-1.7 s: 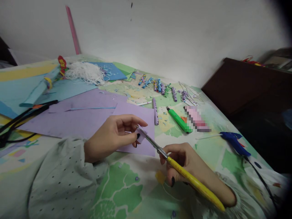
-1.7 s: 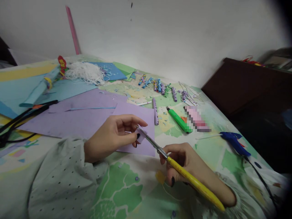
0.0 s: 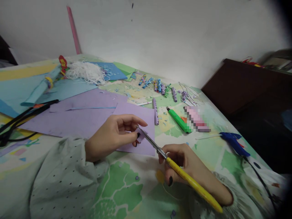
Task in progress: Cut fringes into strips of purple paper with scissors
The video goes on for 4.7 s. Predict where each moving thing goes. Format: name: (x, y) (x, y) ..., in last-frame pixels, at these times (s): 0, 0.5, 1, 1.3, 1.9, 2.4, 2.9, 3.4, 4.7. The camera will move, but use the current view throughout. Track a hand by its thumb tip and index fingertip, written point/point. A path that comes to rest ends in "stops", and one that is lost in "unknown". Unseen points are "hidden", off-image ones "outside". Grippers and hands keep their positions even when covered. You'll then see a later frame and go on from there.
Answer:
right hand: (159, 184)/(170, 168) (158, 184)/(171, 168) (162, 183)/(171, 169) (159, 185)/(167, 168) (158, 186)/(169, 169) (159, 181)/(171, 169) (158, 181)/(171, 170) (162, 183)/(167, 169) (153, 185)/(166, 169)

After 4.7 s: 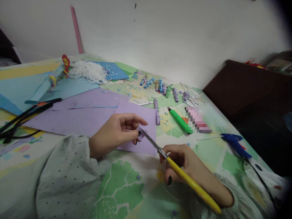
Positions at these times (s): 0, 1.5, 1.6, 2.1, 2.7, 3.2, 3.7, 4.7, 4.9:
yellow and red handled scissors: (169, 160) (174, 160) (176, 160) (177, 141) (175, 141) (169, 147) (174, 145) (169, 150) (171, 148)
small purple paper strip: (142, 133) (142, 129) (140, 127) (135, 117) (143, 127) (143, 126) (144, 124) (159, 87) (161, 92)
left hand: (140, 134)/(148, 126) (143, 128)/(146, 116) (142, 126)/(144, 113) (137, 117)/(130, 106) (147, 136)/(141, 137) (147, 131)/(141, 128) (143, 124)/(141, 121) (153, 89)/(156, 86) (154, 95)/(159, 89)
right hand: (155, 184)/(168, 168) (164, 181)/(161, 162) (167, 181)/(162, 162) (171, 142)/(169, 147) (168, 143)/(170, 144) (163, 146)/(158, 142) (166, 144)/(158, 140) (155, 159)/(155, 148) (154, 152)/(156, 146)

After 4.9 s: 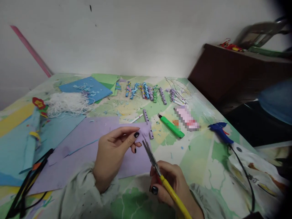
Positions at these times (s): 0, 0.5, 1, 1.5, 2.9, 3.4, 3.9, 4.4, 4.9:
yellow and red handled scissors: (163, 178) (163, 184) (162, 186) (162, 186) (162, 185) stops
small purple paper strip: (143, 131) (146, 139) (143, 137) stops
left hand: (138, 135)/(140, 130) (140, 141)/(141, 139) (138, 140)/(138, 138) stops
right hand: (150, 190)/(152, 178) (151, 194)/(152, 183) (151, 195)/(151, 185) (151, 192)/(151, 185) (150, 189)/(151, 185) (151, 189)/(151, 183) (151, 188)/(151, 185) (151, 187)/(151, 183) (150, 189)/(150, 182)

